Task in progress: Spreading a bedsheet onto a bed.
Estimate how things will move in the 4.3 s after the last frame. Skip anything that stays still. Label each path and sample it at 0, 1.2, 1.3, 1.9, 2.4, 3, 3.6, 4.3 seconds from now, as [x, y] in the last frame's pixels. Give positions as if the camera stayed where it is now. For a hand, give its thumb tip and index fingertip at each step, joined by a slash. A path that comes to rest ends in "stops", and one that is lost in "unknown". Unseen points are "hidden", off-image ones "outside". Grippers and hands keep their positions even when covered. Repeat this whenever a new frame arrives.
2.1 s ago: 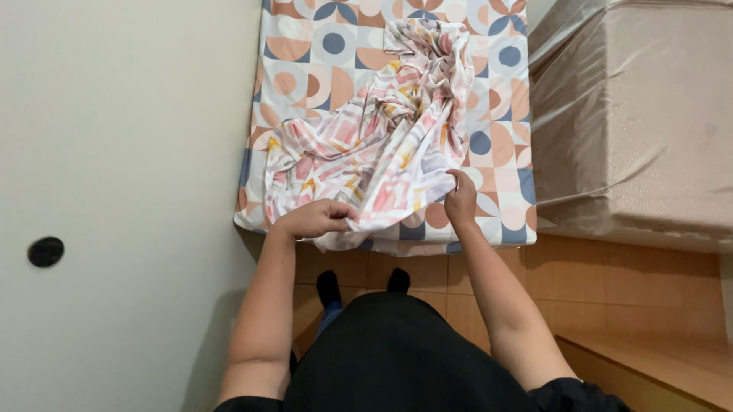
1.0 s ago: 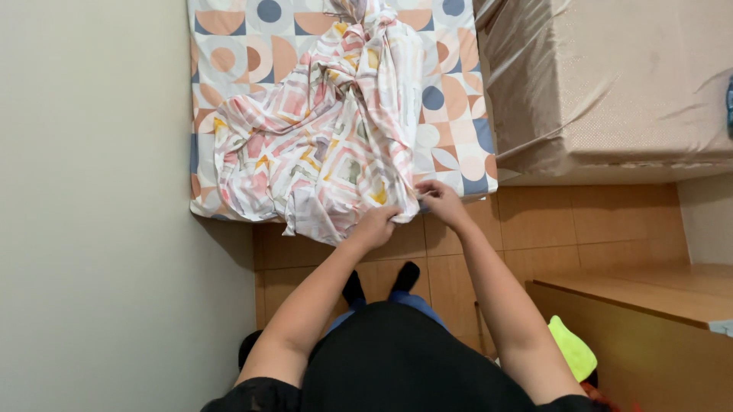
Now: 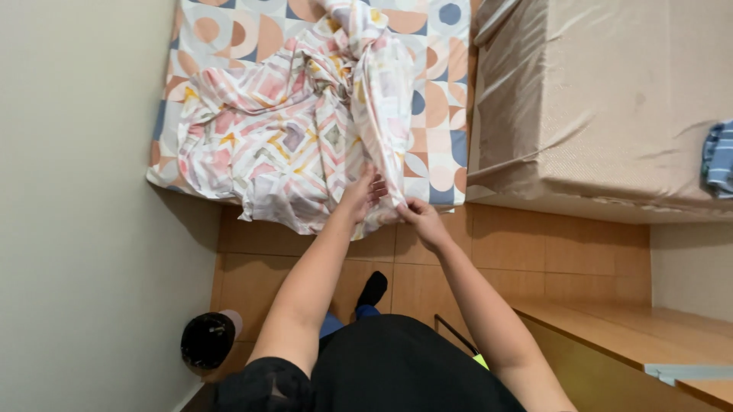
white bedsheet with pastel diamond pattern: [309, 120] [309, 132] [310, 131] [311, 127] [297, 124] [271, 147] [225, 136] [217, 127]
left hand: [371, 167]/[381, 177] [384, 219]/[379, 223] [377, 205]/[373, 207] [404, 211]/[407, 207] [390, 244]/[392, 238] [353, 190]/[352, 185] [301, 194]/[301, 192] [320, 79]/[321, 73]
right hand: [400, 205]/[396, 207] [401, 215]/[397, 215] [403, 224]/[397, 223] [425, 236]/[419, 226] [410, 218]/[414, 217] [399, 212]/[397, 206] [380, 191]/[375, 187] [332, 95]/[336, 40]

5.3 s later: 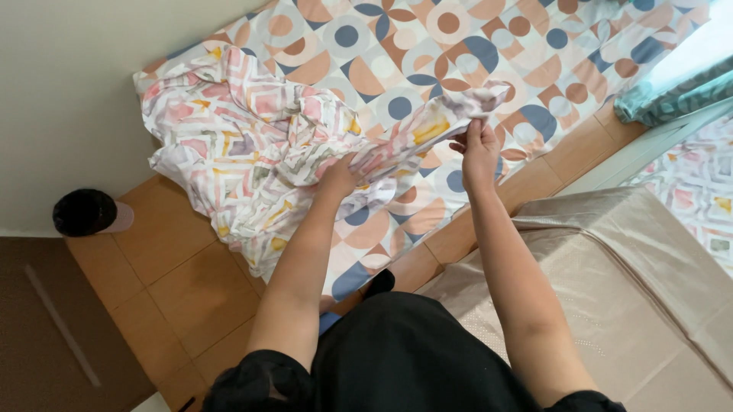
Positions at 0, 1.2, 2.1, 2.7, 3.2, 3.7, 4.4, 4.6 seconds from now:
white bedsheet with pastel diamond pattern: [275, 149] [312, 82] [378, 80] [415, 75] [434, 61] [433, 61] [423, 64] [423, 64]
left hand: [361, 172]/[355, 151] [422, 36]/[420, 27] outside outside outside outside [573, 16]/[568, 15] [564, 49]/[555, 52]
right hand: [476, 119]/[461, 121] [586, 55]/[567, 61] [629, 40]/[620, 40] [664, 12]/[654, 12] outside outside [632, 12]/[623, 15] [616, 24]/[607, 26]

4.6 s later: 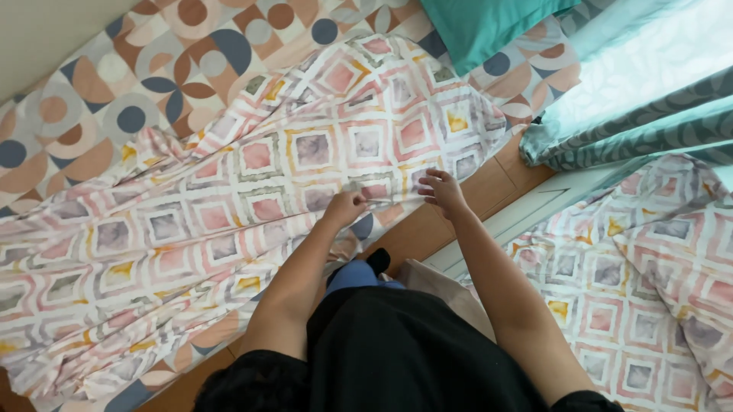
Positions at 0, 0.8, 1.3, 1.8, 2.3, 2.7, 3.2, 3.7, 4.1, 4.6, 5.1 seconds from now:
white bedsheet with pastel diamond pattern: [235, 200] [235, 200] [229, 198] [240, 202] [231, 209] [199, 213] [186, 217] [161, 240] [94, 286] [53, 348] [46, 378]
left hand: [368, 207]/[364, 204] [317, 267]/[315, 256] [311, 278]/[305, 266] [313, 315]/[319, 298] [255, 321]/[257, 311] [176, 340]/[181, 327] [143, 341]/[147, 332] [118, 394]/[133, 378] outside outside outside
right hand: [428, 178]/[427, 172] [357, 238]/[357, 232] [344, 251]/[341, 250] [339, 268]/[341, 262] [336, 311]/[340, 305] [277, 326]/[286, 317] [215, 338]/[214, 336] [153, 362]/[149, 357] outside outside outside

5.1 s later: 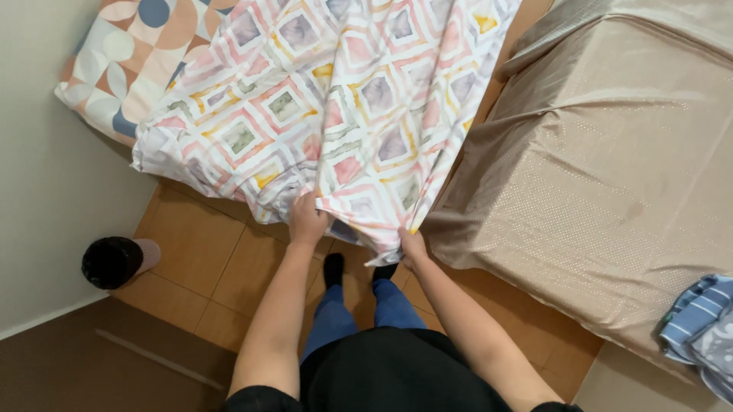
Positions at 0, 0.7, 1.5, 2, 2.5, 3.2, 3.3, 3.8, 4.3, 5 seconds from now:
white bedsheet with pastel diamond pattern: [344, 103] [379, 104] [372, 39] [372, 39] [372, 39] [383, 36] [389, 34] [392, 26] [385, 22] [391, 37]
left hand: [324, 204]/[319, 195] [346, 223]/[344, 216] [256, 151]/[254, 144] [249, 78]/[248, 71] [281, 52]/[279, 45] [297, 46]/[277, 25] [298, 42]/[273, 14] [321, 31]/[318, 36] [309, 31]/[305, 30] outside
right hand: [399, 227]/[399, 223] [437, 256]/[459, 250] [336, 173]/[336, 168] [324, 118]/[325, 121] [324, 87]/[325, 98] [314, 87]/[314, 95] [306, 81]/[311, 92] [298, 84]/[309, 90] [260, 30]/[261, 35] [341, 121]/[349, 126]

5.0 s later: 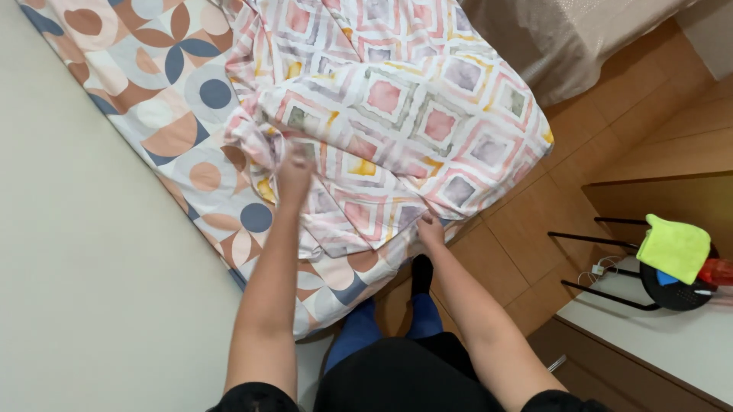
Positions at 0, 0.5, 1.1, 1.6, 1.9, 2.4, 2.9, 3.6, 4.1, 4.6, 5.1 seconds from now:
white bedsheet with pastel diamond pattern: [384, 120] [375, 113] [392, 127] [379, 156] [381, 175] [346, 168] [346, 168] [346, 168] [346, 168] [446, 126] [486, 114]
left hand: [309, 162]/[302, 148] [363, 229]/[361, 224] [385, 254]/[377, 257] [371, 323]/[371, 314] [368, 357]/[361, 350] [394, 333]/[387, 330] [445, 302]/[440, 297] [501, 244]/[493, 241] [529, 184]/[507, 185] [537, 163]/[525, 165] [542, 177]/[528, 164]
right hand: [419, 218]/[424, 213] [405, 212]/[403, 212] [437, 219]/[435, 217] [435, 294]/[434, 290] [442, 314]/[441, 308] [444, 315]/[444, 308] [466, 283]/[463, 282] [539, 219]/[529, 224] [555, 170]/[546, 180] [560, 160]/[559, 166] [593, 152]/[589, 157]

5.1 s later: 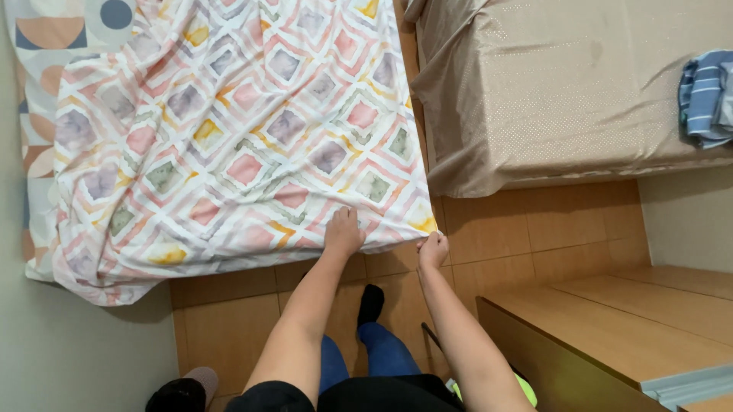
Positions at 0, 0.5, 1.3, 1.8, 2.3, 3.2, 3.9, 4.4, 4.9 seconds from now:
white bedsheet with pastel diamond pattern: [240, 132] [255, 126] [235, 139] [235, 139] [235, 139] [259, 63] [249, 65] [263, 68] [264, 70]
left hand: [360, 231]/[354, 213] [355, 228]/[352, 222] [333, 246]/[332, 245] [268, 241]/[268, 241] [191, 218]/[194, 213] [164, 176]/[155, 174] [168, 194]/[175, 199] [189, 177]/[197, 180] [178, 168]/[187, 173]
right hand: [434, 232]/[429, 236] [436, 236]/[430, 240] [393, 229]/[392, 235] [327, 228]/[328, 233] [267, 208]/[272, 211] [190, 159]/[191, 170] [197, 176]/[197, 178] [193, 198]/[205, 191] [191, 254]/[187, 251]

